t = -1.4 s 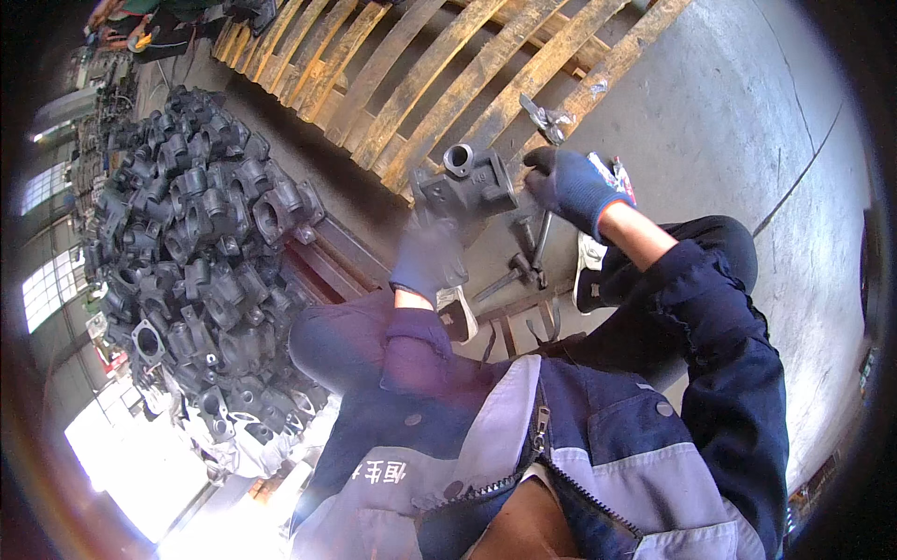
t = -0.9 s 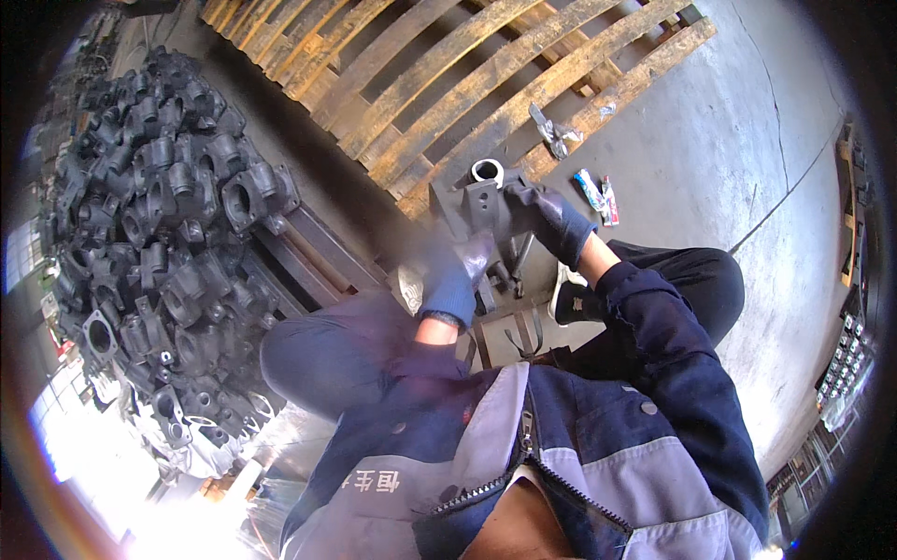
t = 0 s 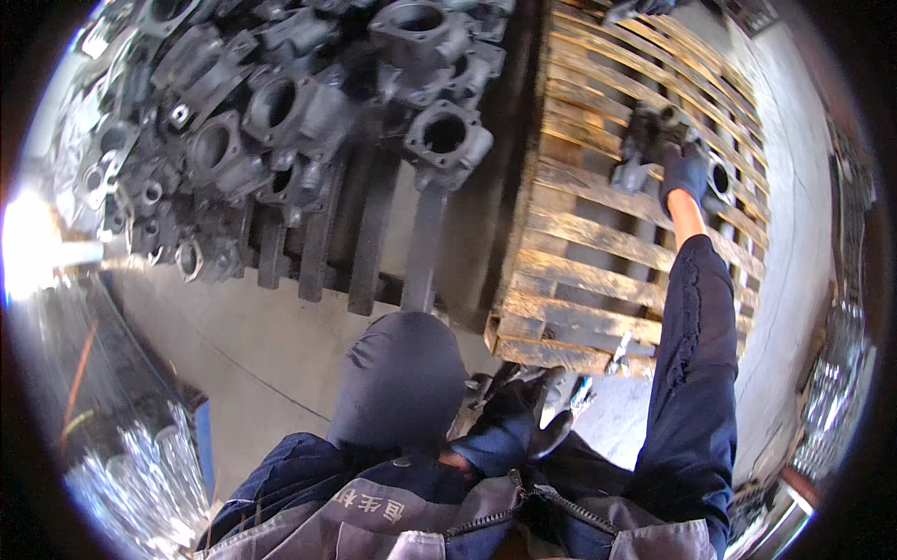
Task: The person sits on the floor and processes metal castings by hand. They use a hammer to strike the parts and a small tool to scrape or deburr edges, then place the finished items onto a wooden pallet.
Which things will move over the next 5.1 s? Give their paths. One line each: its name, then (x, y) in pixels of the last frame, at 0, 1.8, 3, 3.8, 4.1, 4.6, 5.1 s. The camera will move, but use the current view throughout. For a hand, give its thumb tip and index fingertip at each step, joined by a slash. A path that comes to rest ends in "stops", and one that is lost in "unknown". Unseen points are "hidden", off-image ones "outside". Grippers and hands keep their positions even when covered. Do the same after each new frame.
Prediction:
dark gray flanged metal casting: hidden (271, 102) (540, 145) (548, 359) (533, 341) (543, 350) (641, 364)
left hand: (567, 413)/(558, 371) (330, 79)/(307, 88) (588, 89)/(562, 74) (534, 350)/(538, 343) (498, 326)/(497, 315) (531, 325)/(520, 324) (648, 334)/(612, 301)
right hand: (669, 141)/(682, 136) (671, 379)/(662, 393) (666, 397)/(661, 403) (586, 383)/(583, 377) (568, 355)/(557, 357) (577, 358)/(567, 351) (689, 391)/(679, 384)

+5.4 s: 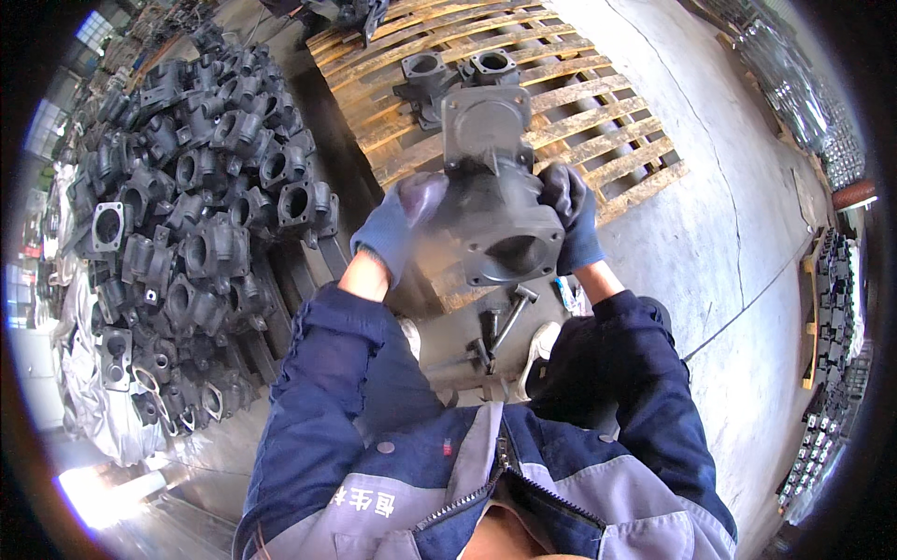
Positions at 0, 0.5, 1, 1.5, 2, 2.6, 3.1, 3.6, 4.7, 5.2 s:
dark gray flanged metal casting: (493, 193) (509, 192) (495, 193) (490, 205) (474, 233) (459, 288) (460, 280) (451, 282) (489, 240) (520, 188)
left hand: (441, 184)/(442, 187) (452, 172)/(448, 176) (435, 180)/(443, 188) (438, 179)/(440, 189) (433, 208)/(441, 220) (422, 250)/(411, 281) (421, 243)/(409, 268) (410, 251)/(401, 250) (447, 229)/(436, 227) (450, 173)/(469, 198)
right hand: (548, 174)/(544, 178) (555, 179)/(554, 195) (556, 173)/(547, 184) (544, 182)/(528, 198) (523, 221)/(508, 235) (482, 295)/(483, 292) (500, 275)/(478, 289) (491, 279)/(469, 287) (530, 234)/(518, 239) (567, 191)/(564, 172)

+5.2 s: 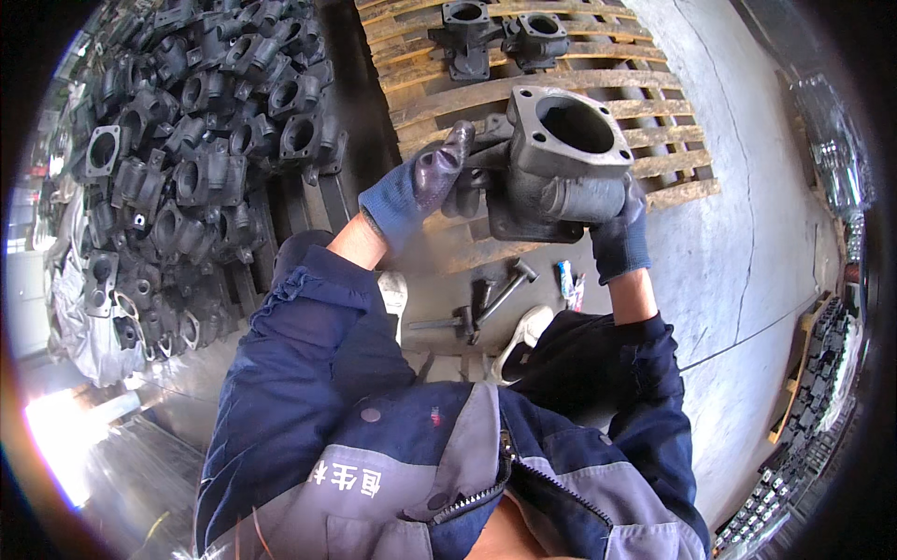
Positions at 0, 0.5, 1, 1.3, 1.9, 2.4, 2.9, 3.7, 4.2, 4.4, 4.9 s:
dark gray flanged metal casting: (547, 165) (526, 160) (490, 153) (481, 165) (475, 199) (468, 206) (470, 225) (461, 195) (440, 173) (436, 181) (443, 184)
left hand: (471, 133)/(487, 164) (435, 106)/(463, 146) (424, 136)/(434, 136) (426, 143)/(437, 149) (423, 168)/(419, 170) (435, 218)/(436, 177) (478, 201)/(478, 182) (405, 159)/(421, 145) (409, 147)/(427, 147) (421, 154)/(440, 157) (434, 165)/(453, 173)
right hand: (597, 181)/(598, 158) (582, 183)/(583, 163) (560, 176)/(546, 162) (552, 196)/(548, 165) (495, 230)/(499, 202) (483, 201)/(479, 187) (477, 218)/(465, 209) (543, 197)/(518, 199) (514, 226)/(522, 176) (486, 249)/(510, 188) (482, 252)/(511, 195)

